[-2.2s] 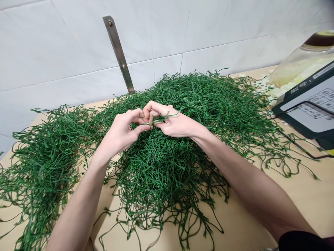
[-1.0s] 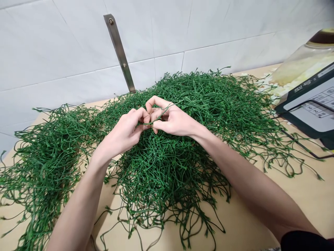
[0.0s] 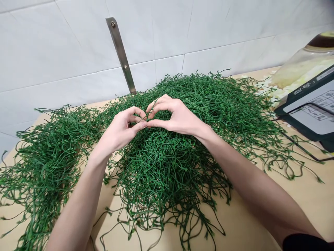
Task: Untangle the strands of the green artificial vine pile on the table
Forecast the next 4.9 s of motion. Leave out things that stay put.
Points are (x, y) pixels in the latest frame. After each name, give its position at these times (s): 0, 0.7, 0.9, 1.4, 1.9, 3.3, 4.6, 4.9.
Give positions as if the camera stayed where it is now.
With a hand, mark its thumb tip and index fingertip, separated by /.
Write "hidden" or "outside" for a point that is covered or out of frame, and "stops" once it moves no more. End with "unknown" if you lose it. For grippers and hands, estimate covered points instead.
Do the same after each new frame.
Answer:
left hand: (151, 124)/(146, 121) (152, 124)/(148, 124) (154, 128)/(150, 126) (151, 125)/(145, 124) (154, 127)/(149, 126) (146, 117)/(141, 120) (147, 127)/(144, 128) (149, 122)/(143, 124)
right hand: (148, 125)/(151, 123) (153, 124)/(150, 118) (157, 122)/(148, 120) (154, 123)/(147, 117) (154, 125)/(150, 121) (150, 124)/(148, 117) (155, 129)/(150, 123) (157, 128)/(149, 117)

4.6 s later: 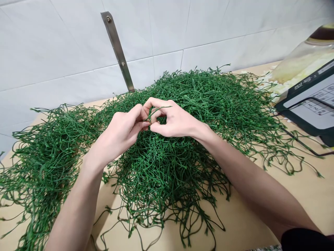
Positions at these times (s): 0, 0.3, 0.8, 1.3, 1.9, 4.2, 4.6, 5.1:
green artificial vine strand: (149, 119) (144, 120) (133, 109) (136, 110) (141, 113) (144, 112) (144, 111) (147, 116)
left hand: (145, 125)/(142, 126) (147, 120)/(141, 122) (143, 111)/(134, 114) (147, 111)/(135, 113) (148, 116)/(142, 119) unknown
right hand: (154, 127)/(148, 120) (155, 126)/(147, 114) (160, 116)/(149, 107) (148, 118)/(146, 112) (154, 118)/(147, 115) (153, 103)/(148, 100) (144, 118)/(139, 111) (149, 116)/(150, 117)

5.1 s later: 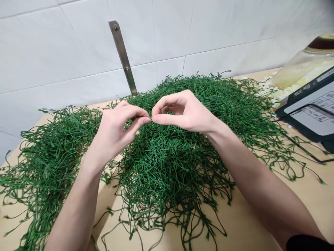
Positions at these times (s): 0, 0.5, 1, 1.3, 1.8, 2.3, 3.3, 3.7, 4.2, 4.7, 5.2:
left hand: (150, 120)/(150, 123) (152, 120)/(152, 124) (144, 116)/(143, 120) (147, 116)/(147, 119) (152, 121)/(147, 131) (152, 120)/(150, 131) (153, 125)/(148, 137) (154, 121)/(150, 135) (152, 115)/(148, 128) (153, 121)/(151, 130) (150, 122)/(153, 129)
right hand: (153, 120)/(154, 120) (158, 126)/(152, 122) (165, 113)/(156, 106) (151, 122)/(150, 109) (155, 120)/(147, 115) (166, 118)/(150, 110) (154, 128)/(151, 116) (158, 125)/(152, 114) (154, 122)/(155, 107) (157, 119)/(153, 109) (157, 120)/(147, 110)

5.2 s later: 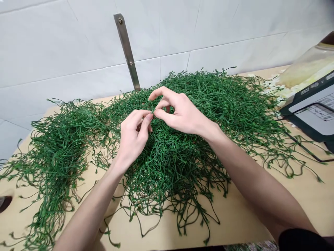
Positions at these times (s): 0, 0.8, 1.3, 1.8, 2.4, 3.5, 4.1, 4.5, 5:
green artificial vine strand: (153, 113) (160, 142) (150, 139) (143, 131) (144, 138) (146, 135) (145, 133) (144, 133) (150, 115)
left hand: (152, 115)/(154, 122) (157, 139)/(157, 150) (149, 134)/(148, 144) (140, 132)/(140, 142) (145, 135)/(143, 148) (147, 135)/(143, 147) (147, 135)/(146, 146) (140, 127)/(143, 138) (150, 112)/(145, 129)
right hand: (158, 113)/(149, 104) (159, 135)/(149, 131) (153, 136)/(143, 131) (149, 126)/(148, 121) (145, 141)/(142, 131) (149, 137)/(145, 132) (149, 139)/(144, 133) (155, 125)/(150, 122) (152, 117)/(151, 114)

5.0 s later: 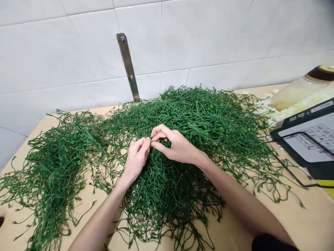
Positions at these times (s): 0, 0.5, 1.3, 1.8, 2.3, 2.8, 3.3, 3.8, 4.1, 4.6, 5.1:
green artificial vine strand: (151, 141) (154, 143) (150, 141) (152, 140) (152, 141) (148, 144) (157, 143) (157, 144) (158, 143) (159, 143) (163, 150)
left hand: (150, 138)/(145, 153) (156, 140)/(151, 153) (148, 135)/(152, 152) (149, 140)/(153, 144) (154, 138)/(150, 139) (151, 137)/(147, 141) (157, 142)/(154, 144) (161, 145)/(154, 144) (162, 146)/(155, 145) (161, 147)/(159, 148) (166, 154)/(165, 157)
right hand: (152, 144)/(151, 140) (157, 145)/(154, 140) (151, 141)/(152, 137) (156, 135)/(156, 125) (152, 134)/(157, 124) (155, 139)/(156, 129) (157, 142)/(158, 132) (157, 150)/(156, 136) (160, 147)/(158, 134) (161, 149)/(159, 139) (166, 151)/(156, 138)

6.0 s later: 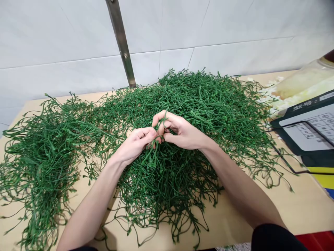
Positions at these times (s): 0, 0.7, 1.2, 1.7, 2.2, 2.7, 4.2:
green artificial vine strand: (158, 134) (155, 135) (152, 129) (152, 128) (154, 129) (160, 128) (152, 129)
left hand: (160, 132)/(156, 143) (156, 127)/(153, 138) (149, 123)/(149, 134) (149, 125)/(150, 134) (152, 128)/(153, 139) (156, 132)/(159, 138) (152, 126)/(150, 133)
right hand: (164, 137)/(154, 127) (167, 130)/(154, 119) (158, 125)/(155, 128) (153, 132)/(154, 131) (153, 135)/(156, 139) (158, 132)/(164, 141) (153, 132)/(156, 136)

